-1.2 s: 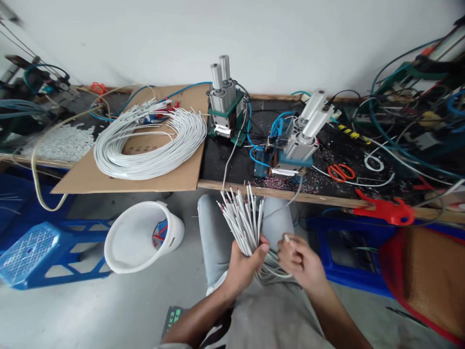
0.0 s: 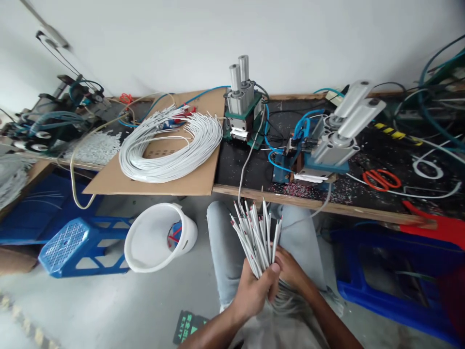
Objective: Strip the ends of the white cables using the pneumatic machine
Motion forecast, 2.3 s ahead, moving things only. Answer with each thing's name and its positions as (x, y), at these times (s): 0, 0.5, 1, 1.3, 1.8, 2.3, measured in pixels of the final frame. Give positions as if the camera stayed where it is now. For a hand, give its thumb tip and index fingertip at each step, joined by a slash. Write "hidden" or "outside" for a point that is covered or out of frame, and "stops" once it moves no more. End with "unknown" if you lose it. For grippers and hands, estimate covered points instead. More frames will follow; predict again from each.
bundle of white cables: (259, 244) (263, 228) (262, 216) (258, 215) (266, 218) (278, 222)
single white cable: hidden (289, 216) (287, 215) (304, 222) (289, 234) (293, 246)
single white cable: hidden hidden hidden (277, 208) (288, 212) (308, 228)
left hand: (277, 261)/(281, 271) (278, 239)/(282, 246) (282, 226)/(281, 232) (275, 219)/(276, 224) (288, 227)/(285, 236) (289, 247)/(287, 246)
right hand: (264, 246)/(260, 242) (287, 218)/(283, 224) (287, 215)/(282, 219) (302, 217)/(297, 226) (290, 237)/(288, 250) (299, 248)/(296, 256)

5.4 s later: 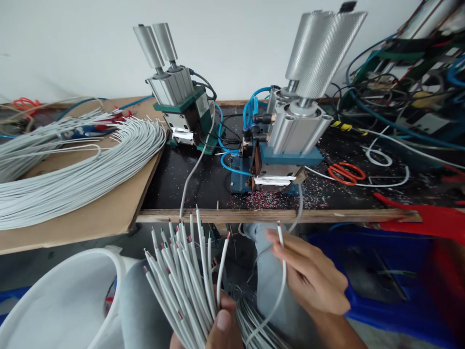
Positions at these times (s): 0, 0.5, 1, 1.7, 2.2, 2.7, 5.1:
bundle of white cables: hidden hidden hidden (211, 281) (234, 270) (223, 271) hidden
single white cable: hidden hidden (281, 282) (252, 306) (260, 310) (253, 302) (285, 232)
right hand: (278, 246)/(273, 244) (258, 273)/(246, 255) (290, 257)/(278, 274) (251, 315)/(251, 340) (258, 319)/(266, 347) (255, 305)/(252, 336) (280, 218)/(280, 208)

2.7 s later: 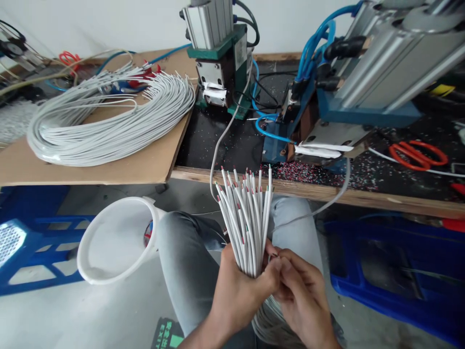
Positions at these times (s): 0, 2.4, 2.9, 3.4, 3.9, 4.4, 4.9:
bundle of white cables: (248, 228) hidden hidden (232, 238) (243, 240) (236, 232) (241, 233)
single white cable: (276, 257) (325, 202) (311, 251) hidden hidden hidden hidden
single white cable: hidden hidden hidden (254, 206) (283, 214) (277, 254) (275, 263)
right hand: (279, 260)/(271, 281) (317, 190)/(329, 174) (300, 256)/(313, 251) (277, 231)/(268, 217) (280, 218)/(280, 227) (277, 261)/(273, 276) (279, 271)/(272, 281)

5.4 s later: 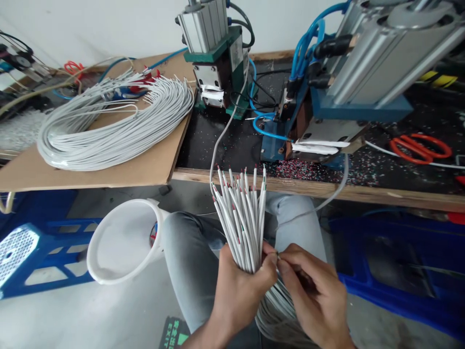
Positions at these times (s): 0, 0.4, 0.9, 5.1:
right hand: (279, 263)/(276, 275) (277, 259)/(266, 262) (279, 260)/(264, 264) (285, 207)/(277, 210)

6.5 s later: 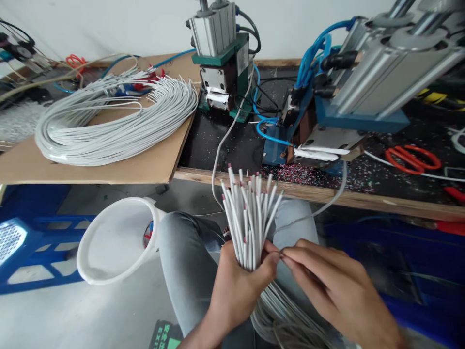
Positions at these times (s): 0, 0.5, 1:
left hand: (278, 257)/(279, 265) (273, 249)/(277, 262) (274, 241)/(273, 258)
right hand: (291, 266)/(276, 269) (277, 260)/(264, 252) (283, 262)/(267, 247)

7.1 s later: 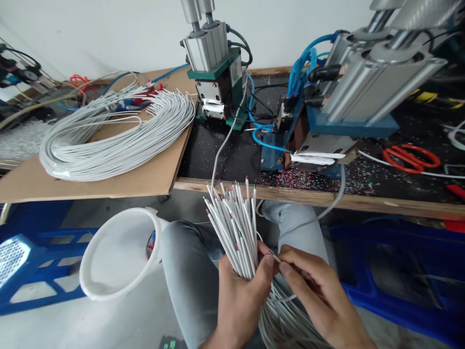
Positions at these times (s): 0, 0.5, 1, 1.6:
bundle of white cables: (238, 236) (257, 240) (243, 233) (243, 231)
single white cable: (277, 259) (283, 272) (277, 258) (279, 267)
left hand: (271, 250)/(270, 261) (280, 278)/(279, 275) (275, 256)/(273, 265) (276, 252)/(272, 263)
right hand: (277, 268)/(277, 287) (287, 281)/(283, 290) (275, 263)/(266, 282) (281, 271)/(271, 260)

